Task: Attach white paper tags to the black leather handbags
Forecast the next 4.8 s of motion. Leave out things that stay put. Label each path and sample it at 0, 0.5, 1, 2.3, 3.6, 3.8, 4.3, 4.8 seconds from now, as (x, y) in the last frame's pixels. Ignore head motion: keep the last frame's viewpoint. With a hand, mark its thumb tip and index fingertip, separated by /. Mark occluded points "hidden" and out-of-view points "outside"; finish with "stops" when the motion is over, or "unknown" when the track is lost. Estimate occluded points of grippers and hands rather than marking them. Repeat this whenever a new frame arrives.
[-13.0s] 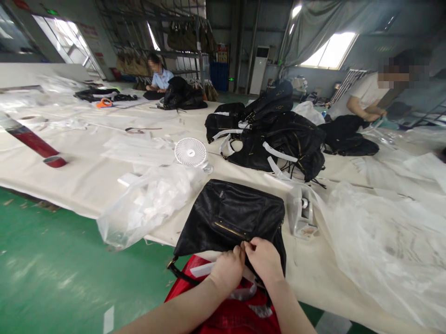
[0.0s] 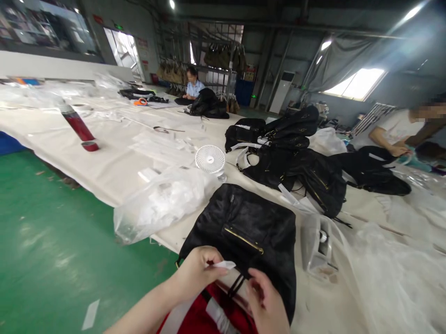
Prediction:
white paper tag strip: (199, 288) (206, 269) (203, 282) (204, 286) (206, 287) (206, 285) (208, 289) (211, 284)
left hand: (231, 273)/(220, 279) (213, 274)/(204, 281) (212, 288)/(212, 290) (213, 296)/(205, 299) (213, 296)/(210, 297) (214, 290)/(210, 295) (215, 300)/(205, 301) (217, 292)/(210, 295)
right hand: (245, 283)/(245, 276) (238, 281)/(235, 282) (248, 269)/(243, 272) (243, 269)/(239, 272) (244, 265)/(242, 269) (245, 264)/(242, 269) (244, 263)/(241, 268) (241, 267)/(238, 270)

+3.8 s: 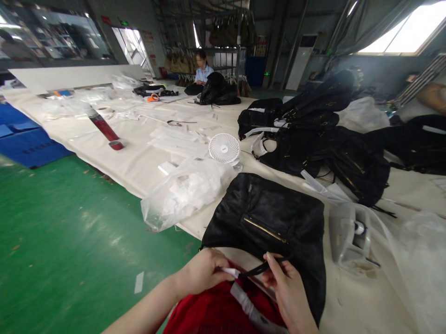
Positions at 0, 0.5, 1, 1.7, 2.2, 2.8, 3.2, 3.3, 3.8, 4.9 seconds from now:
black leather handbag: (270, 225) (269, 225) (270, 226) (273, 224) (277, 224) (286, 227) (290, 229) stops
white paper tag strip: (229, 273) (231, 277) (233, 271) (230, 282) (224, 263) (232, 267) (234, 280) (237, 280) (248, 276) (268, 252)
left hand: (236, 279)/(233, 282) (238, 288)/(229, 287) (240, 280)/(233, 281) (249, 269)/(235, 281) (253, 255)/(245, 268) (263, 259)/(260, 268) (260, 252)/(254, 265) (263, 251)/(255, 264) (278, 246)/(270, 260) (275, 253)/(272, 263)
right hand: (267, 255)/(264, 258) (265, 254)/(262, 257) (263, 257)/(260, 259) (267, 256)/(258, 258) (277, 249)/(274, 262) (277, 254)/(269, 260) (278, 257)/(274, 265) (280, 259)/(277, 258) (283, 262)/(289, 244) (283, 260)/(283, 243)

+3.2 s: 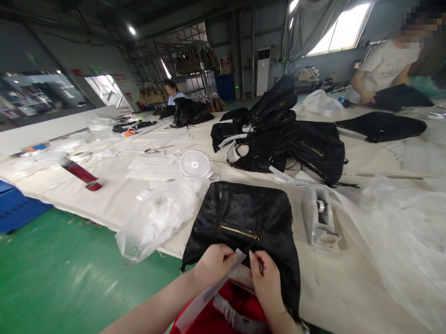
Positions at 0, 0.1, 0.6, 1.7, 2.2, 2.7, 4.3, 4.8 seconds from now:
black leather handbag: (244, 225) (244, 224) (243, 224) (245, 223) (244, 223) (244, 224) (227, 221) (227, 221)
white paper tag strip: (211, 289) (213, 288) (222, 281) (243, 253) (245, 251) (241, 258) hidden hidden
left hand: (235, 255)/(230, 270) (237, 252)/(231, 268) (248, 244)/(244, 259) (249, 251)/(248, 262) (253, 241)/(251, 253) (256, 237)/(255, 250) unknown
right hand: (249, 254)/(249, 263) (251, 256)/(252, 256) (256, 258)/(262, 239) (255, 256)/(258, 240) (257, 254)/(260, 239) (261, 250)/(258, 242) (284, 231)/(282, 228) unknown

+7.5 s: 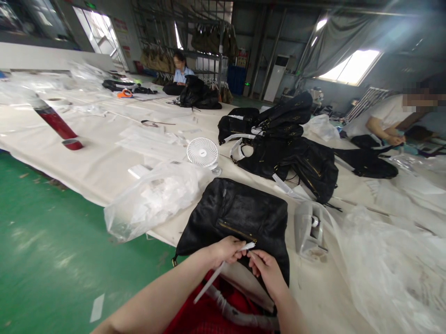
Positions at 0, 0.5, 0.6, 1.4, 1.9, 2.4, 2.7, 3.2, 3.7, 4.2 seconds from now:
white paper tag strip: (223, 269) (222, 292) (225, 289) (247, 255) (218, 288) (223, 289) (224, 287) (247, 256) (222, 286) (219, 291)
left hand: (249, 241)/(245, 255) (253, 265)/(251, 270) (253, 260)/(251, 269) (241, 260)/(245, 261) (248, 260)/(241, 266) (251, 253)/(247, 266) (242, 254)/(248, 263) (238, 269)/(245, 258) (247, 257)/(241, 268) (237, 271)/(239, 292)
right hand: (250, 253)/(246, 258) (246, 259)/(248, 266) (246, 258)/(247, 264) (252, 258)/(250, 269) (246, 260)/(242, 267) (243, 256)/(245, 263) (251, 256)/(248, 263) (245, 250)/(246, 267) (245, 251)/(240, 262) (246, 249)/(244, 254)

